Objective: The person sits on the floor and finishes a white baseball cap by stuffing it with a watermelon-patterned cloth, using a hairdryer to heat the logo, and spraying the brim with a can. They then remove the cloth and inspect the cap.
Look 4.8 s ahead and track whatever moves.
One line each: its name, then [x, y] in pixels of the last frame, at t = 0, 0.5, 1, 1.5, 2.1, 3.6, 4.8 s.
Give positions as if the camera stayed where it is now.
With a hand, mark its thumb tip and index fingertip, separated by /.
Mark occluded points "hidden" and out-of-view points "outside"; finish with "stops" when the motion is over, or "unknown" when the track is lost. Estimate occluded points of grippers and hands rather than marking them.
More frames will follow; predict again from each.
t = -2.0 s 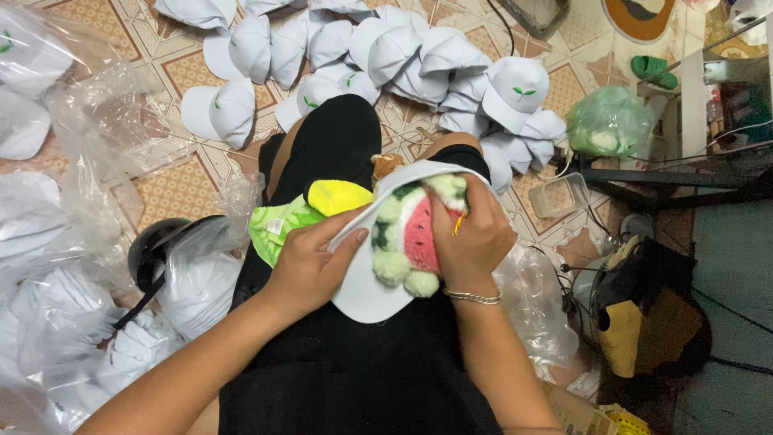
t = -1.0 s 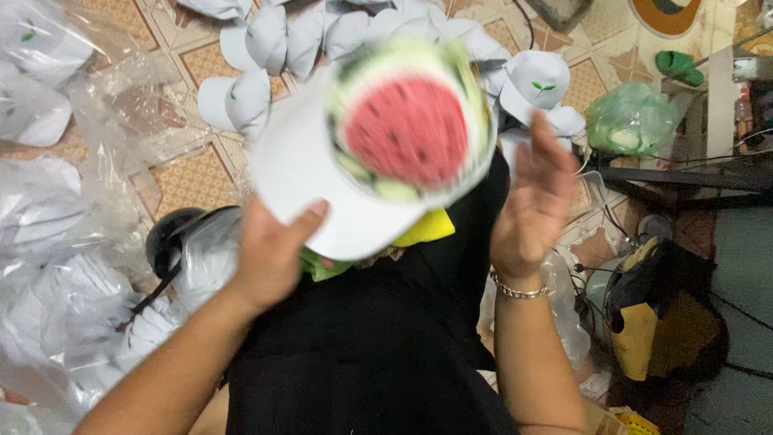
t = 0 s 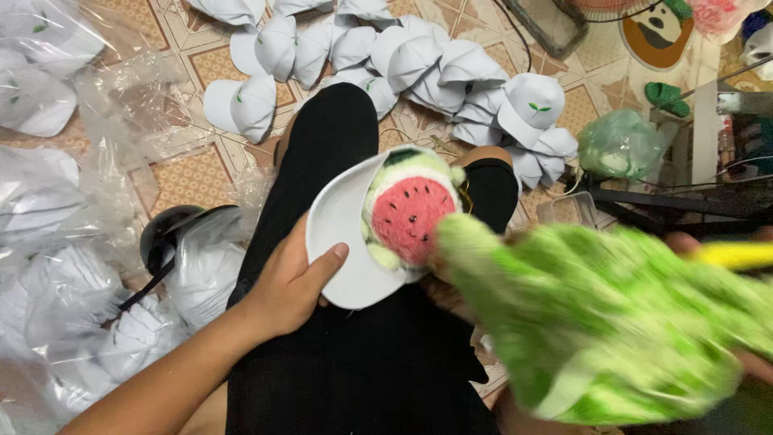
white baseball cap with sprout logo: [362, 230] [366, 247] [351, 240] [343, 240] [367, 221] [378, 263] [364, 255]
watermelon plush toy: [412, 214] [423, 211] [433, 209] [439, 192] [442, 218] [449, 240] [452, 230]
green and yellow cloth: [604, 320] [382, 235] [391, 225] [394, 225] [407, 219] [402, 238] [391, 256]
brown patterned cloth: [444, 294] [444, 294] [444, 294] [444, 294] [444, 294] [444, 294] [469, 310]
left hand: [341, 249]/[340, 211] [338, 248]/[348, 226] [323, 261]/[335, 217] [339, 244]/[334, 248] [343, 256]/[332, 272] [363, 255]/[368, 214] [362, 294]/[364, 305]
right hand: [479, 245]/[502, 208] [380, 275]/[382, 242] [350, 258]/[364, 260] [368, 281]/[354, 250] [350, 246]/[359, 241] [390, 276]/[378, 243] [441, 298]/[456, 291]

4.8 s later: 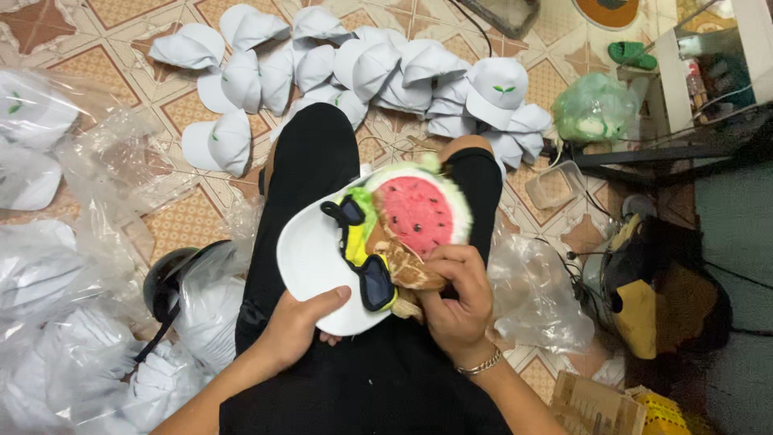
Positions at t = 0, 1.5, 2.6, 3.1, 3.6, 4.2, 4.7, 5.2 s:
white baseball cap with sprout logo: [338, 254] [338, 257] [333, 253] [330, 253] [348, 234] [345, 227] [364, 235] [342, 221]
watermelon plush toy: [417, 211] [398, 211] [397, 218] [391, 213] [395, 218] [393, 225] [392, 221] [391, 218]
green and yellow cloth: [360, 248] [350, 229] [347, 225] [343, 224] hidden hidden hidden [378, 212]
brown patterned cloth: [407, 273] [383, 283] [369, 269] [353, 265] hidden hidden hidden hidden
left hand: [343, 290]/[349, 300] [342, 299]/[343, 304] [341, 292]/[343, 305] [337, 297]/[341, 306] [347, 314]/[331, 315] [332, 291]/[322, 222] [367, 319]/[361, 244] [347, 276]/[331, 285]
right hand: [413, 276]/[425, 266] [370, 275]/[366, 273] [370, 297]/[364, 267] [359, 284]/[352, 271] [341, 280]/[344, 267] [342, 263]/[345, 257] [357, 274]/[359, 256] [345, 259]/[343, 250]

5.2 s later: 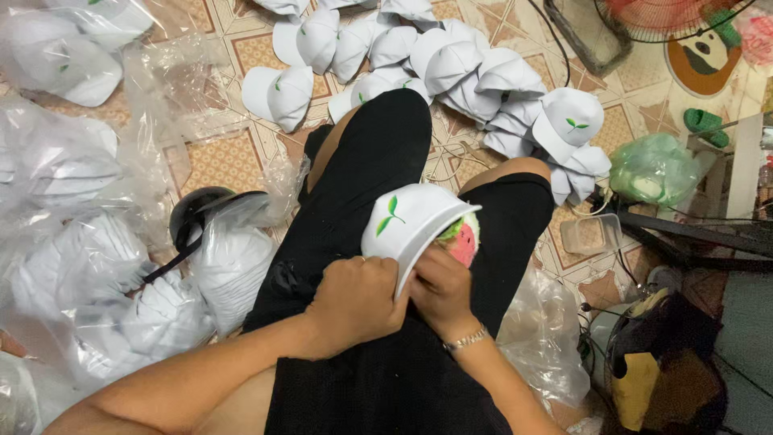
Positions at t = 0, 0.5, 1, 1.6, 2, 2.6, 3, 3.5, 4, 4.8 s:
white baseball cap with sprout logo: [411, 226] [423, 236] [424, 292] [424, 302] [444, 219] [442, 225] [408, 258] [396, 263] [404, 233] [427, 259]
watermelon plush toy: [461, 240] [463, 261] [446, 271] [426, 282] [414, 290] [420, 294] [453, 290] [455, 253] [463, 235] hidden
green and yellow cloth: [449, 230] hidden hidden hidden [455, 237] [457, 238] [434, 246] [417, 223] hidden hidden
brown patterned cloth: hidden hidden hidden hidden [418, 238] [417, 242] [411, 274] [386, 271] hidden hidden
left hand: [401, 282]/[381, 285] [399, 304]/[391, 296] [366, 308]/[357, 306] [417, 299]/[426, 246] [410, 218]/[413, 197] [429, 233]/[426, 189] [379, 237]/[370, 232] [393, 241]/[403, 222] [391, 299]/[411, 249] [390, 270]/[406, 251]
right hand: [401, 264]/[403, 255] [390, 262]/[402, 252] [453, 296]/[506, 260] [445, 287]/[470, 258] [451, 256]/[458, 243] [460, 251]/[463, 236] [459, 250]/[493, 240] [394, 263]/[394, 243] [422, 262]/[423, 249] [482, 268]/[447, 254]

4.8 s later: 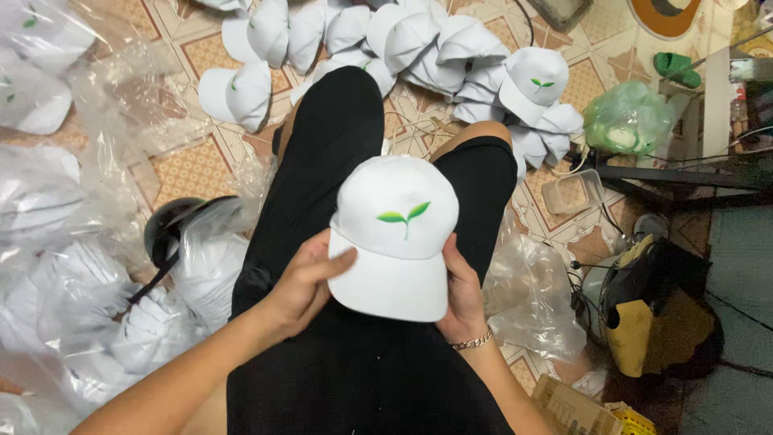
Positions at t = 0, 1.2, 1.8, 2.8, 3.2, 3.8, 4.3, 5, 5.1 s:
white baseball cap with sprout logo: [395, 236] [420, 240] [433, 237] [416, 220] [417, 230] stops
watermelon plush toy: hidden [354, 253] [358, 223] [374, 258] [365, 237] [370, 229] [382, 211] [375, 233] [374, 235]
brown patterned cloth: hidden [423, 260] [418, 217] [422, 268] [417, 213] [415, 220] [418, 225] [420, 209] [419, 213]
left hand: [354, 253]/[372, 232] [412, 314]/[430, 260] [408, 274]/[411, 265] [372, 249]/[363, 193] [335, 238]/[322, 231] [350, 237]/[328, 249] [344, 246]/[331, 247] [353, 248]/[335, 250] [354, 251]/[335, 256]
right hand: [452, 236]/[418, 227] [468, 260]/[453, 228] [460, 262]/[493, 241] [420, 256]/[429, 238] [342, 286]/[364, 218] [358, 274]/[354, 243] [350, 231]/[355, 230] [366, 234]/[369, 228] [372, 226]/[370, 227]

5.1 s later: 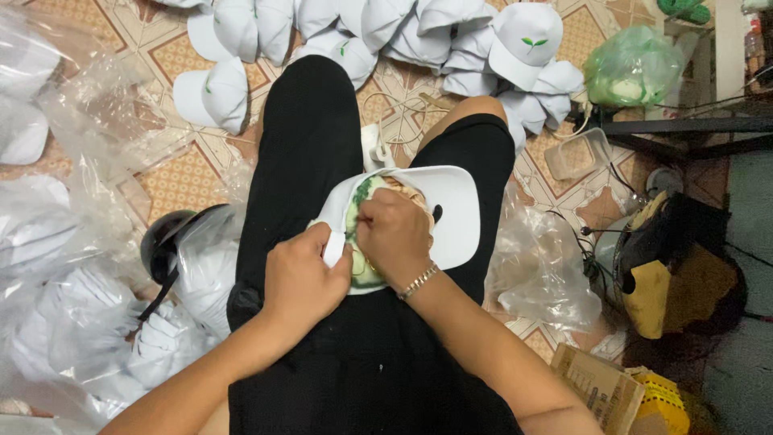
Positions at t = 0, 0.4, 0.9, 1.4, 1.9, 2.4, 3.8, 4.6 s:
white baseball cap with sprout logo: [411, 220] [405, 217] [390, 193] [421, 95] [387, 19] outside outside outside
brown patterned cloth: [411, 196] [418, 218] [429, 248] hidden hidden hidden hidden hidden
white hairdryer-like handheld steamer: [374, 145] [374, 145] [374, 145] [374, 145] [374, 145] [366, 144] outside [526, 24]
left hand: [346, 244]/[326, 251] [348, 247]/[324, 255] [329, 227]/[320, 211] [324, 140]/[382, 128] [310, 24]/[364, 18] [317, 20]/outside outside [361, 6]/outside
right hand: [362, 214]/[361, 215] [363, 203]/[362, 206] [470, 250]/[480, 223] [377, 178]/[373, 149] [451, 108]/[437, 54] [371, 129]/[374, 107] outside [488, 54]/[501, 40]

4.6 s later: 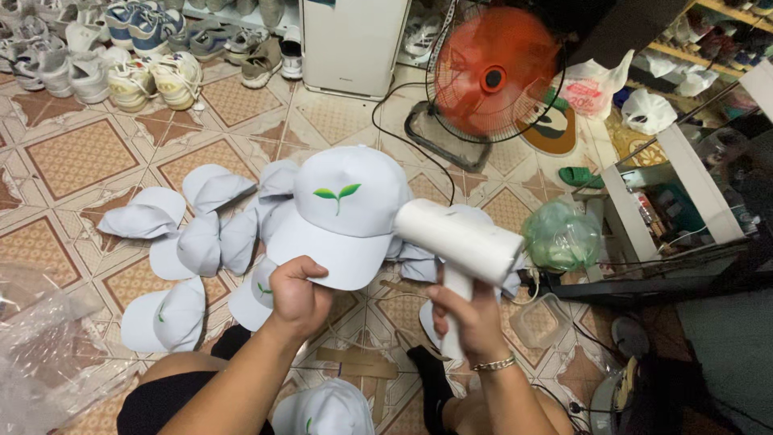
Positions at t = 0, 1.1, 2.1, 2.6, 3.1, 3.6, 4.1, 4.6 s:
white baseball cap with sprout logo: [342, 215] [339, 226] [322, 232] [321, 220] [328, 227] [324, 234] [321, 240] [326, 256]
white hairdryer-like handheld steamer: [459, 250] [446, 240] [404, 269] [422, 251] [435, 242] [419, 259] [408, 270] [442, 255]
left hand: [318, 263]/[336, 243] [332, 280]/[340, 253] [322, 280]/[325, 269] [310, 284]/[313, 273] [320, 288]/[322, 283] [318, 297]/[317, 307] [308, 299]/[301, 309] [299, 311]/[290, 318]
right hand: [434, 294]/[442, 278] [416, 278]/[422, 273] [392, 305]/[400, 277] [402, 293]/[403, 286] [405, 285]/[411, 280] [406, 301]/[412, 283] [413, 312]/[417, 285] [438, 306]/[445, 291]

